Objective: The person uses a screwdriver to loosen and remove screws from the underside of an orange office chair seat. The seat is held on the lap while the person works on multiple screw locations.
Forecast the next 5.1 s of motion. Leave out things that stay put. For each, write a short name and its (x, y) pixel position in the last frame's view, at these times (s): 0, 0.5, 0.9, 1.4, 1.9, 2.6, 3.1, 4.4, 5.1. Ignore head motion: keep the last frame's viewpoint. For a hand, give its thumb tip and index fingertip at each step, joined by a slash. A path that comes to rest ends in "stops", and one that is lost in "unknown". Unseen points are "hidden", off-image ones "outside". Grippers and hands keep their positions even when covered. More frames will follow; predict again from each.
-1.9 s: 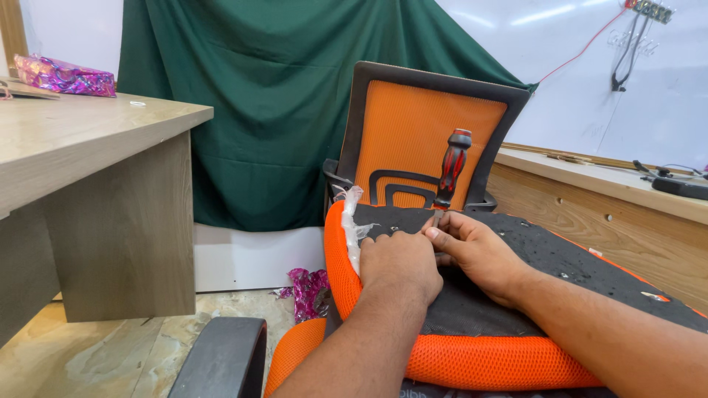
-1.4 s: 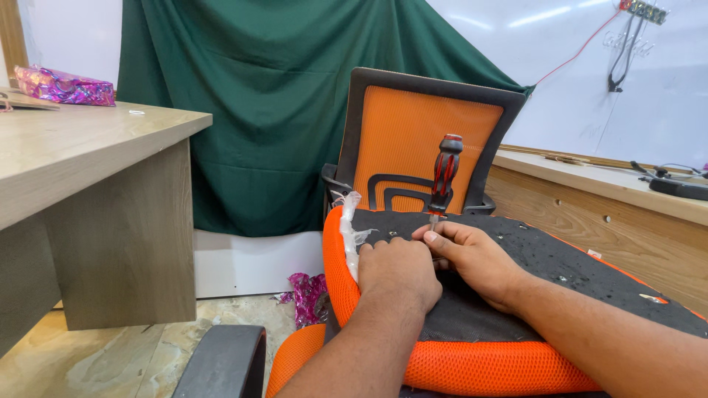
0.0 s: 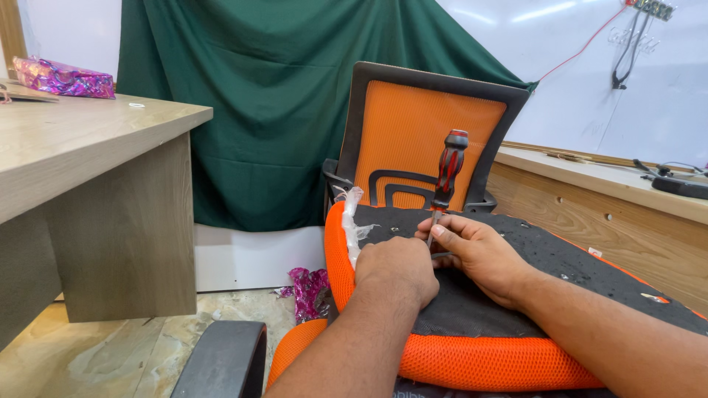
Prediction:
red and black screwdriver: (445, 186) (442, 185) (448, 187) (449, 186) (444, 185) (437, 183) (439, 184) (573, 205) (551, 197)
orange chair seat with black underside: (492, 287) (489, 286) (489, 287) (490, 288) (489, 288) (489, 287) (490, 289) (474, 281) (458, 277)
left hand: (418, 281)/(415, 274) (419, 280)/(417, 274) (418, 283)/(416, 277) (418, 283)/(417, 276) (419, 281)/(418, 273) (420, 283)/(417, 275) (423, 282)/(409, 262) (439, 286)/(426, 276) (560, 298)/(536, 279)
right hand: (437, 227)/(421, 232) (432, 228)/(420, 234) (436, 226)/(421, 229) (434, 226)/(418, 233) (429, 230)/(421, 233) (427, 233)/(417, 236) (427, 235)/(424, 234) (568, 227)/(556, 232) (546, 222)/(538, 222)

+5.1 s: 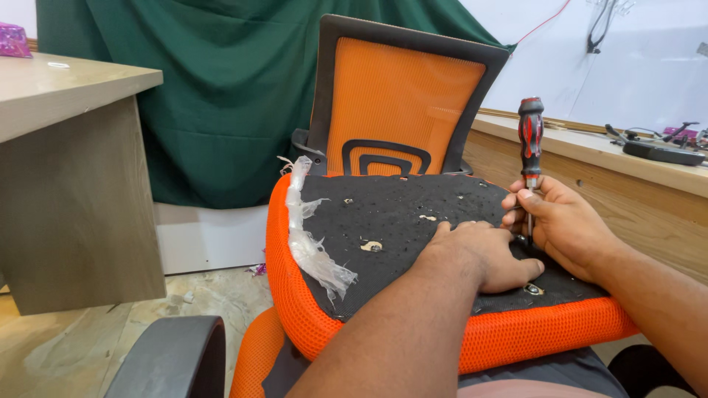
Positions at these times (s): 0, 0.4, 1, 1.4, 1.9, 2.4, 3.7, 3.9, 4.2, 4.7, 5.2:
red and black screwdriver: (531, 164) (527, 172) (564, 156) (546, 163) (533, 162) (520, 153) (526, 154) (526, 158) (527, 152) (523, 151) (532, 153)
orange chair seat with black underside: (434, 252) (464, 255) (428, 247) (423, 252) (418, 255) (410, 256) stops
left hand: (538, 272)/(513, 251) (464, 246)/(443, 223) (429, 216)/(399, 200) (504, 245)/(512, 240) (501, 250)/(496, 245) (496, 230)/(488, 220) (497, 232)/(488, 218) (500, 237)/(491, 221) (499, 232)/(488, 219) (499, 234)/(494, 233) (502, 238)/(495, 231)
right hand: (525, 191)/(516, 191) (524, 201)/(514, 203) (549, 170)/(541, 175) (535, 183)/(530, 186) (518, 183)/(514, 185) (506, 182)/(499, 181) (514, 190)/(500, 187) (524, 171)/(509, 169) (526, 162)/(511, 165) (528, 155)/(507, 154) (535, 126)/(522, 164)

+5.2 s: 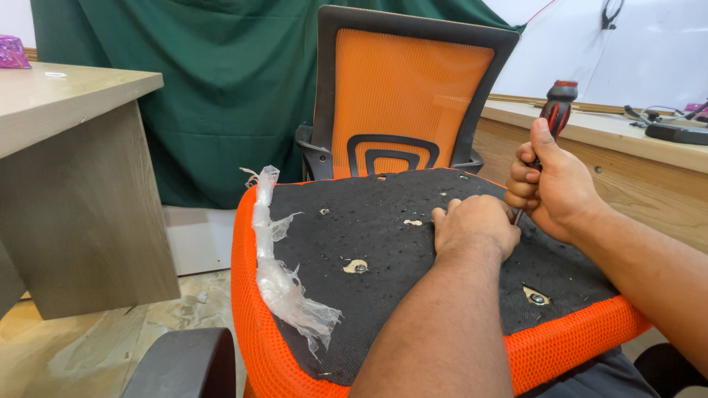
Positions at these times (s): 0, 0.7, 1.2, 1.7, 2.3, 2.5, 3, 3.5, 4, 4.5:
left hand: (514, 236)/(506, 229) (517, 238)/(498, 230) (520, 238)/(510, 233) (521, 234)/(512, 230) (523, 236)/(510, 229) (522, 236)/(506, 227) (518, 229)/(520, 226) (526, 225)/(522, 214) (531, 227)/(518, 221) (536, 223)/(524, 217)
right hand: (546, 118)/(533, 158) (541, 120)/(526, 155) (581, 88)/(552, 148) (543, 109)/(528, 136) (534, 117)/(541, 149) (535, 138)/(528, 142) (547, 150)/(521, 150) (552, 152)/(518, 160) (552, 149)/(519, 156) (552, 152)/(520, 165)

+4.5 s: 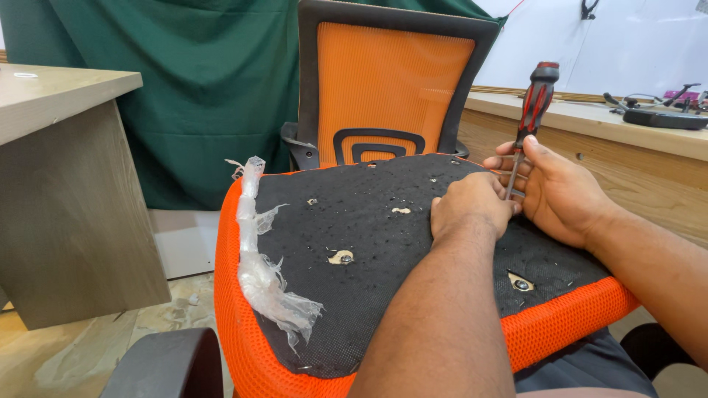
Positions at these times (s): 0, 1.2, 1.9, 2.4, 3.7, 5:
red and black screwdriver: (528, 127) (492, 131) (518, 125) (540, 127) (515, 135) (524, 137)
left hand: (520, 208)/(509, 203) (512, 208)/(503, 201) (518, 214)/(500, 208) (521, 216)/(496, 209) (484, 217)/(480, 213) (483, 220)/(471, 206)
right hand: (534, 136)/(503, 151) (514, 149)/(497, 147) (525, 139)/(501, 139) (519, 166)/(503, 161) (508, 175)/(499, 173) (509, 174)/(501, 174)

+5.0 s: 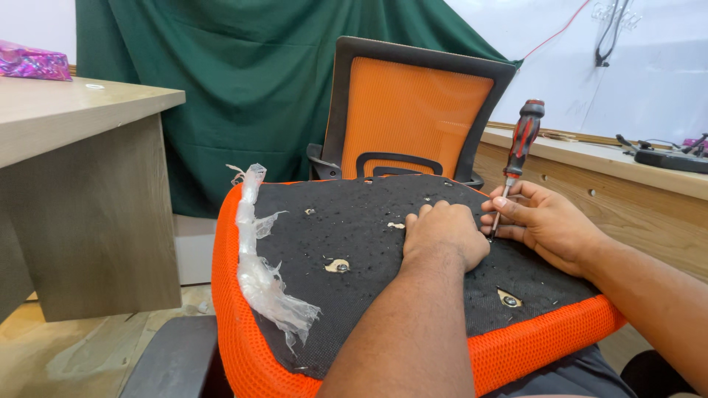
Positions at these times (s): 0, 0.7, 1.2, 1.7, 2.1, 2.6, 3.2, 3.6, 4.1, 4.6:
red and black screwdriver: (515, 164) (507, 157) (510, 156) (524, 156) (523, 154) (526, 153) (527, 156) (524, 154) (517, 152) (529, 157)
left hand: (474, 240)/(463, 227) (474, 237)/(461, 226) (481, 237)/(462, 229) (504, 234)/(480, 223) (502, 239)/(480, 228) (491, 234)/(475, 228) (499, 237)/(474, 231) (499, 238)/(472, 227) (499, 237)/(481, 232) (486, 242)/(485, 237)
right hand: (501, 198)/(493, 198) (497, 195)/(483, 195) (493, 195)/(480, 200) (505, 190)/(489, 192) (513, 164)/(500, 166) (515, 139)/(513, 149) (514, 122)/(520, 140) (510, 116)/(521, 150) (512, 102)/(510, 131) (526, 101)/(527, 139)

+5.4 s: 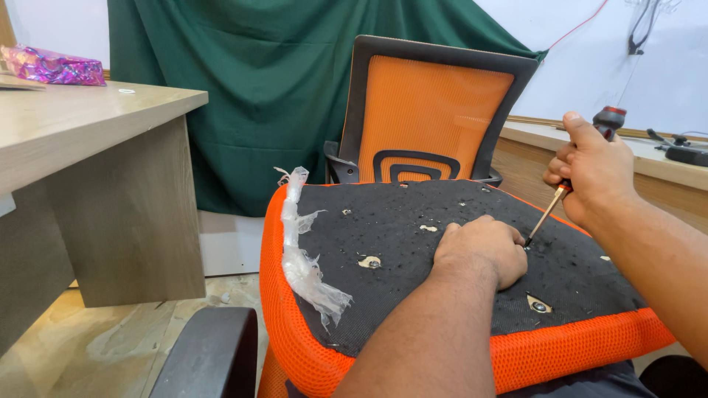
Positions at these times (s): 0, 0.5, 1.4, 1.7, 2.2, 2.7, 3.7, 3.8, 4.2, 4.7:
right hand: (569, 117)/(579, 137) (571, 109)/(575, 134) (562, 119)/(569, 144) (561, 119)/(577, 148) (562, 117)/(576, 142) (551, 122)/(571, 155) (554, 124)/(566, 148) (563, 122)/(563, 133) (554, 122)/(569, 148) (556, 118)/(561, 134)

